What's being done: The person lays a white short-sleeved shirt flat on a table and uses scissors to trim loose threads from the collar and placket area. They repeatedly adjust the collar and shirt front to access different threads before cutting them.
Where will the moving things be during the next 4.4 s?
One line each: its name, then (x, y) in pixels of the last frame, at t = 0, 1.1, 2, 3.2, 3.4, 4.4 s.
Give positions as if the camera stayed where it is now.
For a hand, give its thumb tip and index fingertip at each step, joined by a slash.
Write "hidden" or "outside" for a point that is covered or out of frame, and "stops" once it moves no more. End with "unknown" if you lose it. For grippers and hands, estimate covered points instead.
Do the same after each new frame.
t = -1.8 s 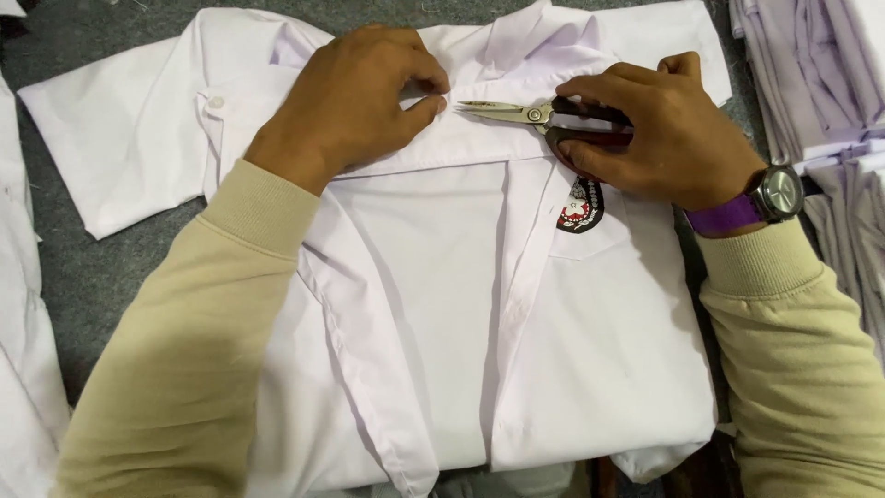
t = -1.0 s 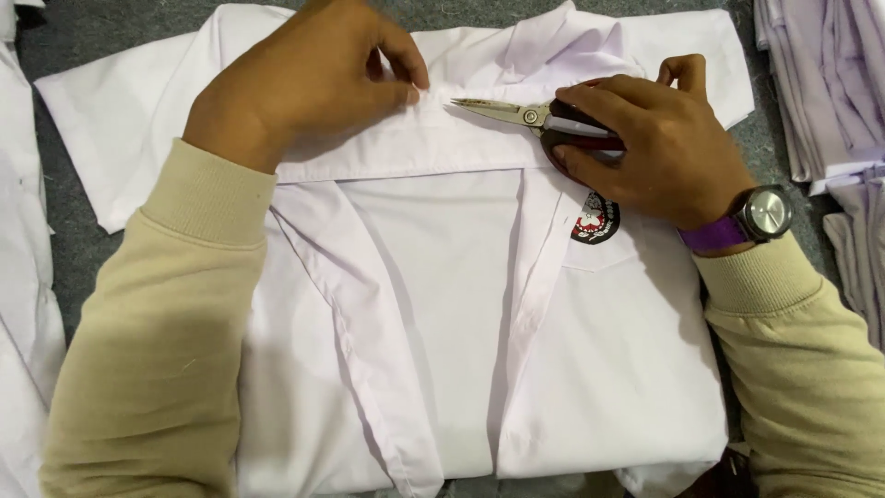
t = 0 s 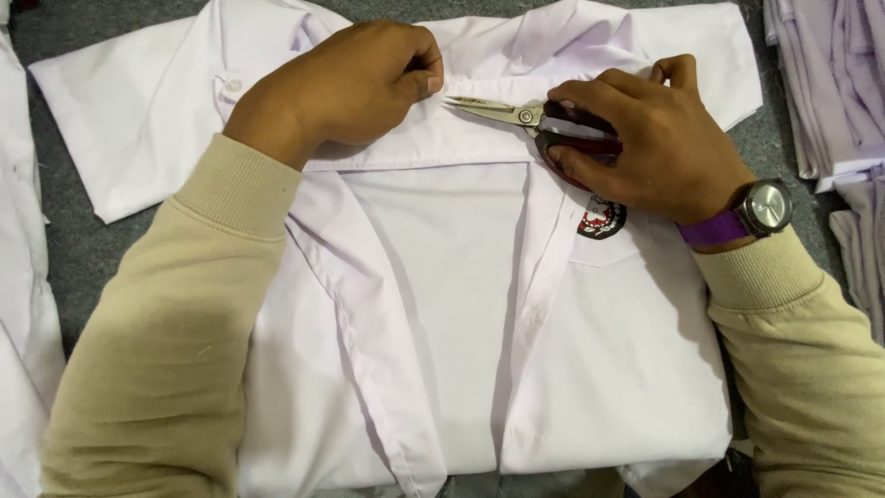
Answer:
red-handled scissors: (545, 120) (546, 119) (539, 120) (527, 117) (529, 116) (554, 90)
left hand: (434, 77)/(429, 97) (432, 89)/(437, 99) (435, 78)/(431, 99) (414, 70)/(399, 82) (400, 74)/(399, 73) (445, 95)/(464, 73)
right hand: (557, 153)/(557, 98) (559, 153)/(558, 98) (553, 154)/(549, 102) (543, 148)/(541, 97) (542, 148)/(541, 98) (566, 125)/(569, 74)

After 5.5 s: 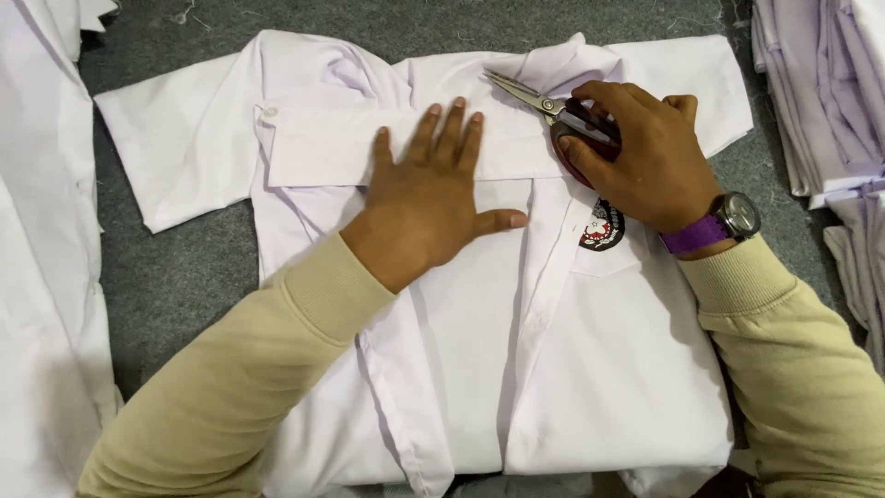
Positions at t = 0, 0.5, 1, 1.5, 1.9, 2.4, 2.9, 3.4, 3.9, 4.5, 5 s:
red-handled scissors: (561, 113) (575, 121) (726, 65) (744, 95) stops
left hand: (524, 213)/(476, 115) (436, 199)/(348, 116) (409, 196)/(395, 129) (410, 194)/(397, 129) (409, 195)/(397, 129) (297, 160)/(320, 120) (252, 36)/(268, 55) (294, 87)/(268, 13) (298, 79)/(290, 51) (319, 104)/(326, 82) (317, 98)/(322, 84)
right hand: (570, 144)/(575, 98) (576, 148)/(584, 100) (714, 83)/(738, 54) (632, 110)/(639, 86) (672, 69)/(678, 100) (642, 171)/(603, 133) (667, 84)/(668, 97) (654, 101)/(666, 57) (646, 90)/(652, 77) (595, 158)/(596, 107) (563, 167)/(565, 111)

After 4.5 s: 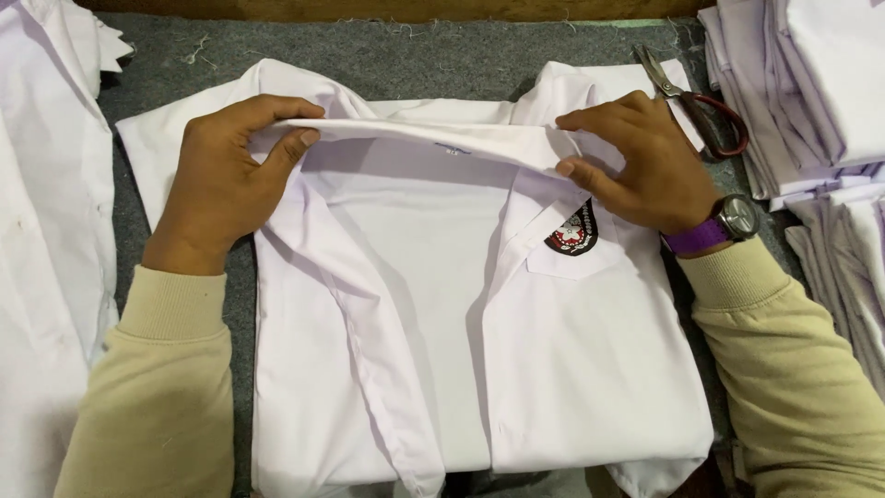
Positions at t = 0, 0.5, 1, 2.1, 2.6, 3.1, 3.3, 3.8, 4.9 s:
white short-sleeved shirt with badge: (454, 277) (453, 276) (454, 277) (449, 286) (452, 287) (442, 281) (440, 285) stops
left hand: (310, 132)/(316, 112) (308, 126)/(313, 114) (312, 128)/(314, 116) (380, 147)/(391, 174) (286, 101)/(287, 111) (238, 88)/(222, 80) (233, 83)/(222, 78) (228, 87)/(228, 86) (242, 86)/(212, 80)
right hand: (562, 171)/(561, 126) (533, 180)/(532, 130) (532, 171)/(525, 143) (446, 164)/(481, 166) (579, 109)/(607, 117) (594, 38)/(603, 48) (584, 71)/(586, 78) (599, 77)/(599, 75) (578, 89)/(608, 57)

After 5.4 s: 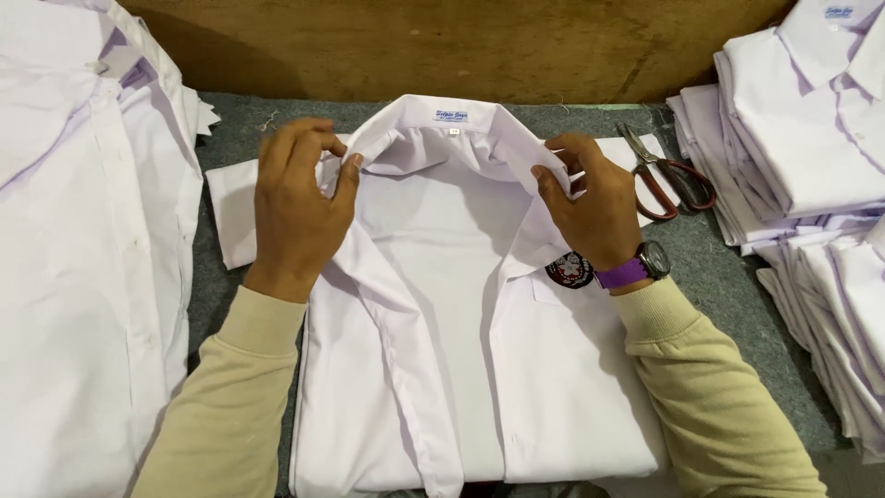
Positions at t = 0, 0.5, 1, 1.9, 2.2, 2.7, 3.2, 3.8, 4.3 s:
left hand: (349, 153)/(337, 155) (407, 207)/(409, 196) (398, 190)/(399, 173) (413, 199)/(413, 165) (435, 192)/(427, 172) (439, 191)/(434, 179) (431, 175)/(428, 166) (470, 204)/(469, 188) (462, 196)/(466, 201)
right hand: (539, 166)/(552, 144) (498, 220)/(486, 185) (500, 207)/(515, 206) (507, 185)/(510, 175) (499, 179)/(491, 174) (490, 186)/(482, 184) (494, 192)/(488, 187) (480, 205)/(466, 181) (542, 189)/(515, 177)

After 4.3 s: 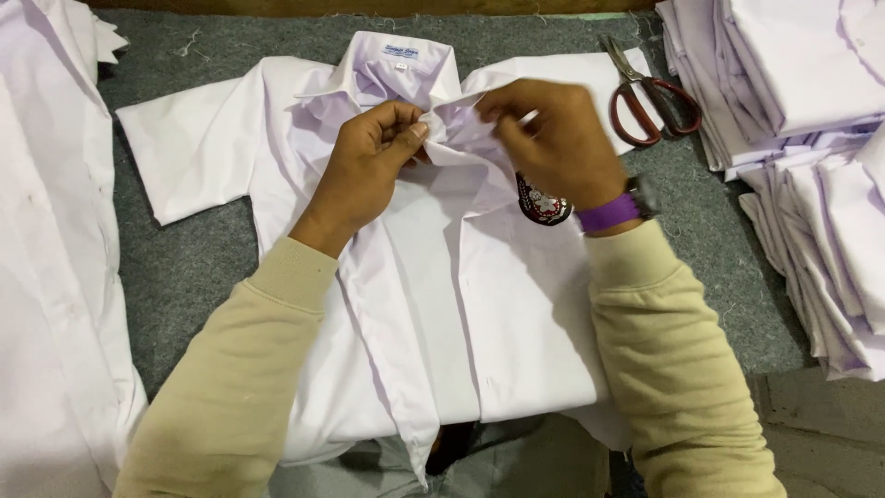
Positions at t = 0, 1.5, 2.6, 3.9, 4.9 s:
white short-sleeved shirt with badge: (431, 238) (430, 228) (422, 197) (425, 203) (427, 206)
red-handled scissors: (643, 93) (501, 149) (510, 190) (505, 195) (499, 194)
left hand: (425, 123)/(430, 129) (396, 131)/(391, 104) (416, 150)/(414, 116) (417, 152)/(405, 101) (419, 156)/(408, 103)
right hand: (517, 111)/(486, 97) (490, 165)/(467, 144) (506, 183)/(477, 200) (526, 162)/(475, 210) (516, 167)/(468, 213)

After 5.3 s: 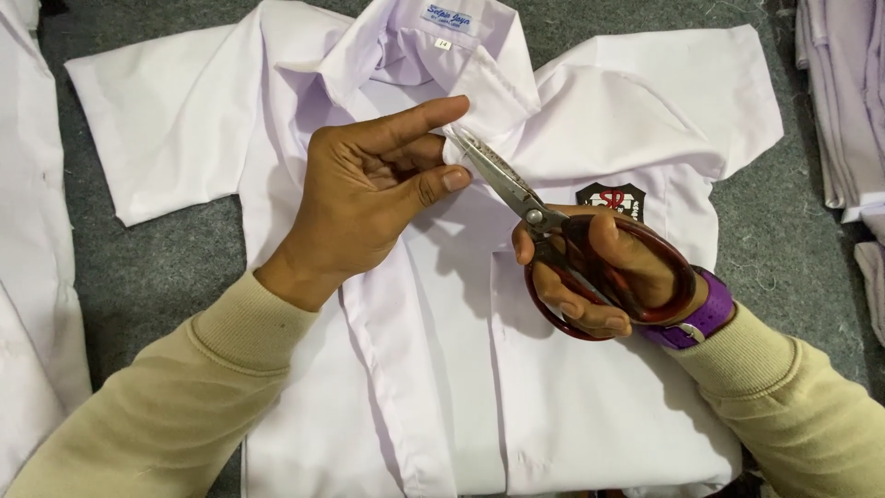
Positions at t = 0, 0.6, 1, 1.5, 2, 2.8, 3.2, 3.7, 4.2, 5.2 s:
white short-sleeved shirt with badge: (467, 249) (468, 248) (471, 251) (469, 260) (469, 259) (467, 261) (468, 269) (470, 273) (473, 278) (476, 282)
red-handled scissors: (557, 237) (571, 229) (554, 213) (542, 207) (537, 196) (522, 197) stops
left hand: (466, 176)/(461, 99) (466, 173)/(467, 109) (453, 161)/(462, 139) (437, 141)/(446, 140) (443, 142)/(446, 138) (454, 150)/(457, 151) (453, 152)/(461, 152) (457, 156)/(465, 154) stops
right hand: (602, 216)/(521, 263) (604, 243)/(521, 244) (537, 255)/(549, 186) (533, 242)/(539, 181) (528, 215)/(538, 172) (509, 215)/(527, 175) (513, 216)/(525, 175) (509, 211)/(526, 174) stops

